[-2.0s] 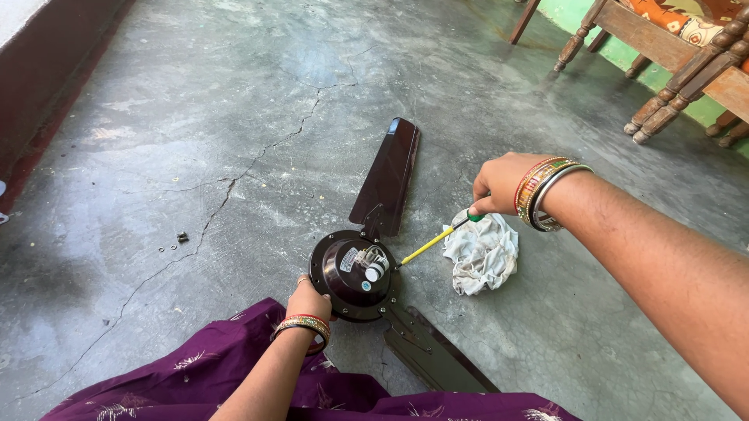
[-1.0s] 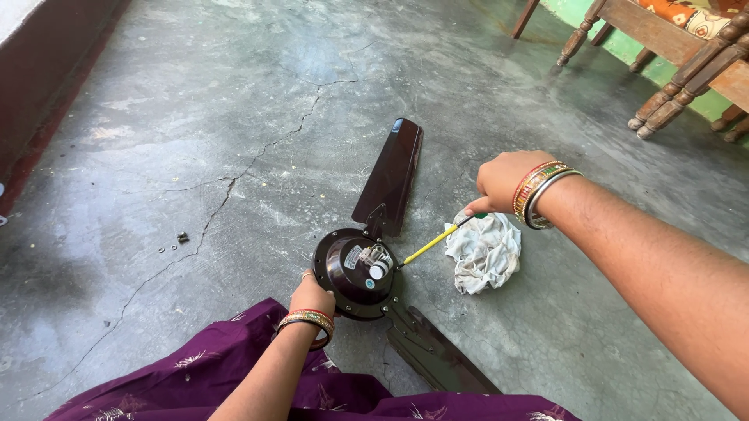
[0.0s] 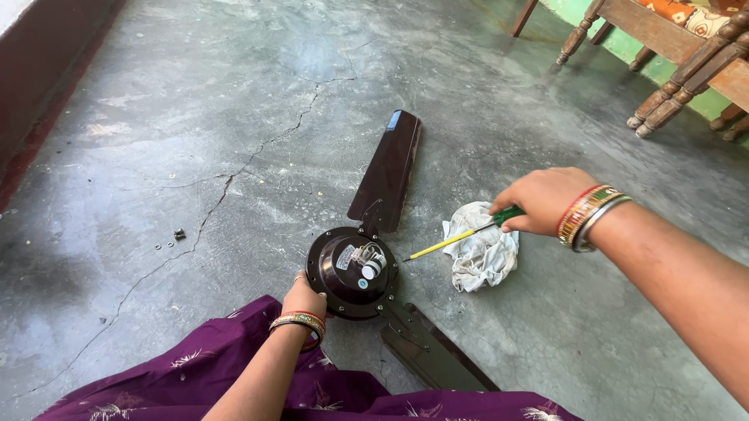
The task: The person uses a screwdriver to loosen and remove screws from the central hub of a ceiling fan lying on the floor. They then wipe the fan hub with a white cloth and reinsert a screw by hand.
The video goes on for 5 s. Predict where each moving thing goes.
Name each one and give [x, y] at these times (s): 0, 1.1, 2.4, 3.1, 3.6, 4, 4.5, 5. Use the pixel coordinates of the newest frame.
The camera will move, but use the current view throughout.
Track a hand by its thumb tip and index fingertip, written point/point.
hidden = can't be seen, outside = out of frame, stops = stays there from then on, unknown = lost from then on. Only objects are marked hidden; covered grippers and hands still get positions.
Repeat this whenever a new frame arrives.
green-handled screwdriver with yellow shaft: [472, 232] [464, 237] [456, 233] [447, 229] [447, 230] [456, 229] [446, 229] [458, 203]
left hand: [320, 296]/[307, 274] [323, 294]/[310, 275] [323, 293]/[310, 273] [323, 291]/[312, 271] [327, 287]/[315, 267] [324, 293]/[313, 274] [386, 235]/[389, 215] [445, 217]/[438, 216]
right hand: [504, 231]/[495, 214] [510, 220]/[484, 221] [498, 223]/[499, 213] [466, 223]/[480, 207] [472, 224]/[479, 209] [493, 221]/[479, 206] [463, 212]/[477, 208] [437, 199]/[447, 175]

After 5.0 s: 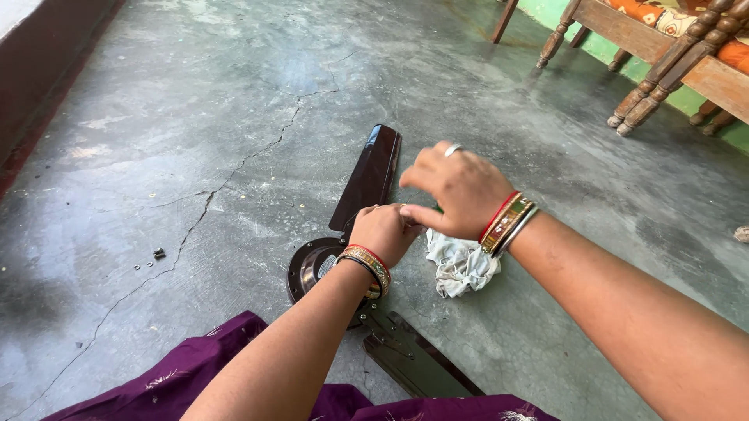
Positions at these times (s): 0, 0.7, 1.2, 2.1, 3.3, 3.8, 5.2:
left hand: [421, 227]/[415, 226] [420, 225]/[421, 216] [423, 229]/[415, 226] [423, 229]/[416, 229] [420, 235]/[412, 231] [416, 234]/[411, 230] [414, 243]/[410, 233]
right hand: [404, 210]/[414, 186] [446, 207]/[438, 193] [454, 207]/[431, 165] [442, 206]/[431, 186] [431, 200]/[448, 195] [441, 207]/[429, 185] [430, 212]/[431, 202]

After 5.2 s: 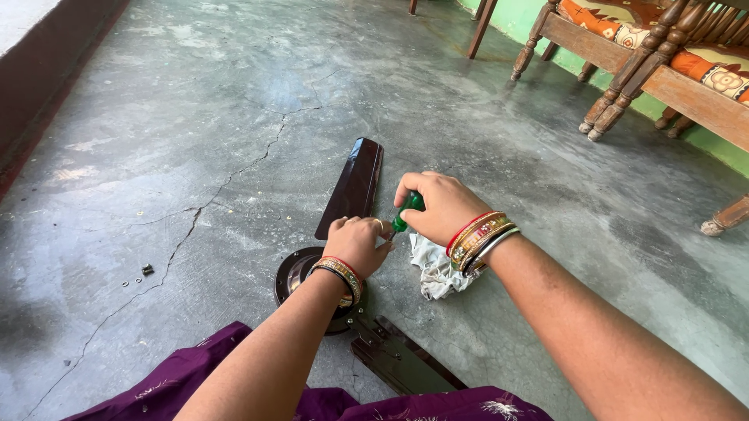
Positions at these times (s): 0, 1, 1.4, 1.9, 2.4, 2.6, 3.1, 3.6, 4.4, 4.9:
green-handled screwdriver with yellow shaft: [400, 223] [397, 219] [395, 240] [396, 280] [399, 268] stops
small dark screw: hidden hidden hidden [359, 280] [359, 274] [355, 275] [355, 277] [358, 279] [363, 278] [321, 281]
left hand: [394, 247]/[391, 237] [390, 252]/[383, 246] [380, 255]/[364, 224] [294, 310]/[285, 286] [290, 319]/[261, 292] [288, 322]/[259, 294] [291, 321]/[262, 293] [289, 324]/[264, 294] [288, 324]/[260, 294] [292, 306]/[297, 289]
right hand: [405, 215]/[406, 206] [392, 228]/[399, 217] [398, 251]/[398, 236] [419, 328]/[416, 328] [366, 278]/[370, 275] [361, 280]/[368, 279] [365, 284]/[362, 278] [363, 286]/[364, 281] [369, 280]/[370, 275] [343, 291]/[339, 281]

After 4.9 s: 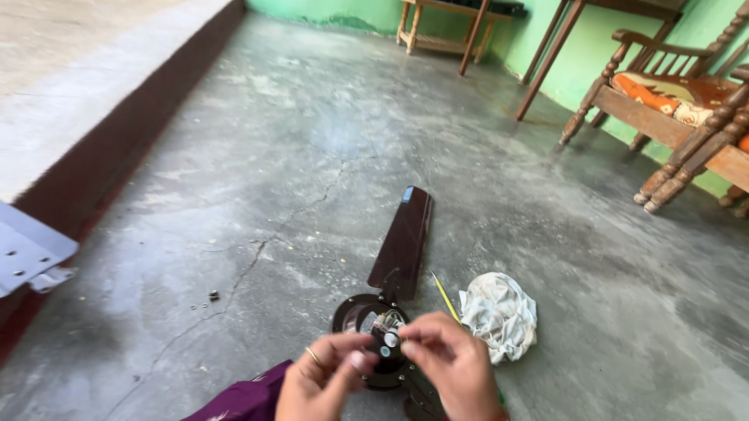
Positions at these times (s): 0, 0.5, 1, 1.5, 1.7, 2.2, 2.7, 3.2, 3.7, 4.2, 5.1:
white cloth: [499, 316] [499, 316] [499, 316] [499, 316] [499, 316] [499, 316] [499, 316] [499, 316] [495, 314] [502, 326] outside
small dark screw: [398, 339] outside outside [440, 420] [421, 387] [305, 349] [277, 344] [289, 339] stops
tiny metal washer: hidden hidden outside outside [311, 400] [206, 316] [223, 325] [237, 333] [250, 340] [249, 336] hidden
left hand: [359, 357]/[363, 341] outside/[386, 411] outside outside outside/[361, 393] [203, 324]/[207, 314] [251, 344]/[255, 342] [244, 339]/[250, 335] [244, 344]/[248, 338] [243, 341]/[246, 337] [329, 396]/[335, 386]
right hand: [410, 349]/[407, 338] outside outside outside/[442, 407] [439, 402]/[426, 381] [311, 355]/[311, 348] [273, 358]/[283, 349] [332, 339]/[333, 332] [497, 358]/[499, 344] [521, 364]/[535, 353] [434, 397]/[444, 385]

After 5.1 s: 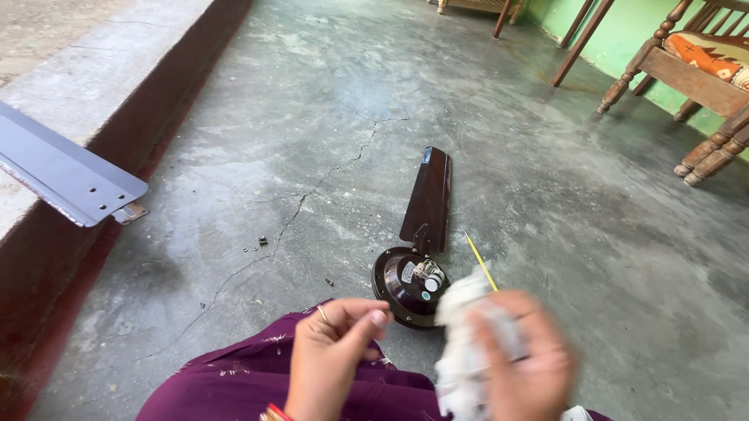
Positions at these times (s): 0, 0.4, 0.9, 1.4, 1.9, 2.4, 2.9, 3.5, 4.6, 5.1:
white cloth: [470, 349] [426, 358] [420, 364] [409, 356] [410, 351] [410, 346] [414, 350] [477, 349] [456, 348] [462, 334]
left hand: [376, 315]/[381, 309] [402, 343]/[402, 345] [387, 332]/[395, 334] [383, 343]/[388, 340] [378, 318]/[383, 317] [382, 308]/[387, 306] [391, 303]/[394, 304] [392, 305]/[391, 309] [390, 312]/[384, 316] [386, 302]/[384, 306]
right hand: [476, 314]/[486, 304] [417, 324]/[415, 320] [412, 342]/[413, 339] [400, 335]/[402, 332] [405, 330]/[405, 318] [399, 316]/[403, 306] [408, 310]/[412, 305] [510, 271]/[508, 264] [460, 298]/[444, 292] [463, 279]/[461, 264]

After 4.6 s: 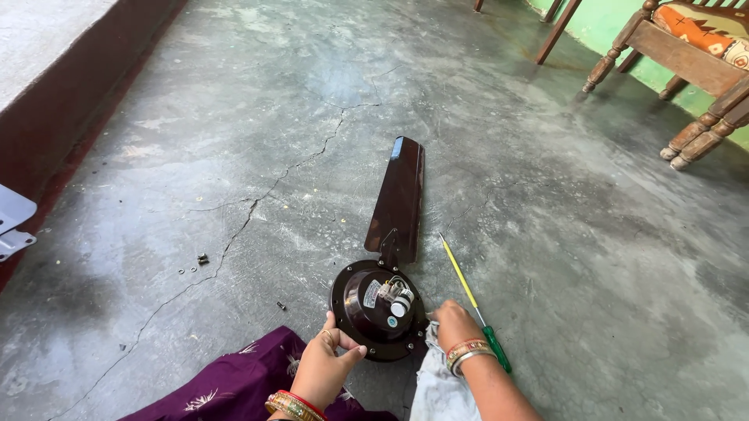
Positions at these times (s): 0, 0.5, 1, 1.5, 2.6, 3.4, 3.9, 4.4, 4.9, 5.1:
white cloth: [442, 380] [449, 368] [345, 396] [348, 373] [340, 393] [330, 397] [327, 402] [359, 420] outside outside
left hand: [364, 350]/[356, 354] [357, 344]/[354, 347] [329, 364]/[339, 367] [311, 353]/[313, 356] [316, 345]/[316, 348] [313, 345]/[321, 346] [306, 349]/[311, 356] [253, 314]/[257, 314] [223, 295]/[226, 296] [224, 291]/[227, 293]
right hand: [448, 320]/[430, 312] [451, 304]/[448, 285] [335, 403]/[329, 363] [347, 351]/[344, 337] [325, 362]/[331, 365] [314, 367]/[325, 364] [311, 367]/[314, 358] [363, 397]/[363, 395] [302, 341]/[306, 334] [289, 327]/[294, 319]

